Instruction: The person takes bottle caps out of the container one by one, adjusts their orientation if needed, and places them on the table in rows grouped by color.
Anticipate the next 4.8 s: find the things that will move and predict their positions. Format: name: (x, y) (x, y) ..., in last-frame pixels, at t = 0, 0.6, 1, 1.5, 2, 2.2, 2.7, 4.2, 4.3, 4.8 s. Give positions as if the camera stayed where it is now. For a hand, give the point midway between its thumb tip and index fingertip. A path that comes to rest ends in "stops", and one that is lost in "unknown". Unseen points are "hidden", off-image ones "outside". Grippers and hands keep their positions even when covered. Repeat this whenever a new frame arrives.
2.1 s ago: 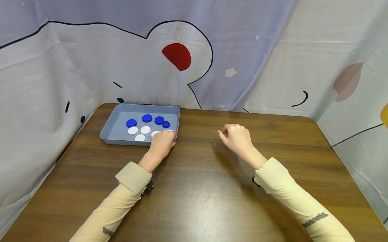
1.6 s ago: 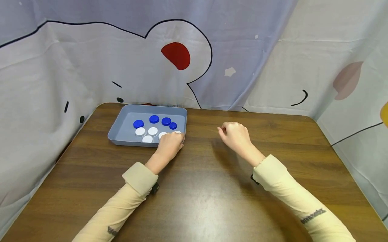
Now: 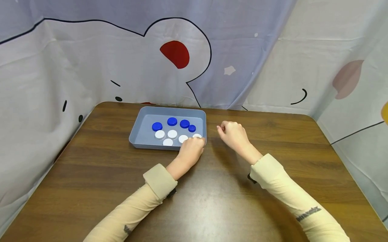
gray-blue plastic tray: hidden (177, 129) (183, 130) (189, 131) (192, 131) (192, 131) (193, 131) (202, 130) stops
blue bottle cap: hidden (180, 123) (186, 124) (191, 124) (194, 124) (193, 124) (194, 124) (201, 122) stops
white bottle cap: hidden (180, 135) (186, 136) (192, 137) (195, 137) (194, 137) (195, 137) (204, 133) (204, 133) (207, 134)

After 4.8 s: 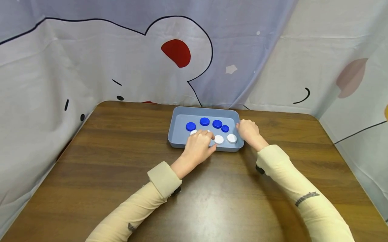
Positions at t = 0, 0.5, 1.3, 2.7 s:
left hand: (212, 142) (212, 140) (210, 137) (207, 124)

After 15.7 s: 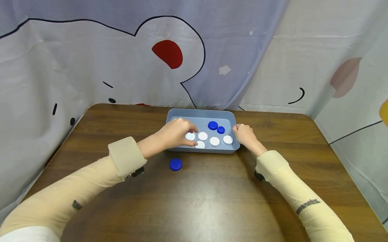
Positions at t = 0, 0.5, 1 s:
left hand: (195, 139) (203, 133) (205, 131)

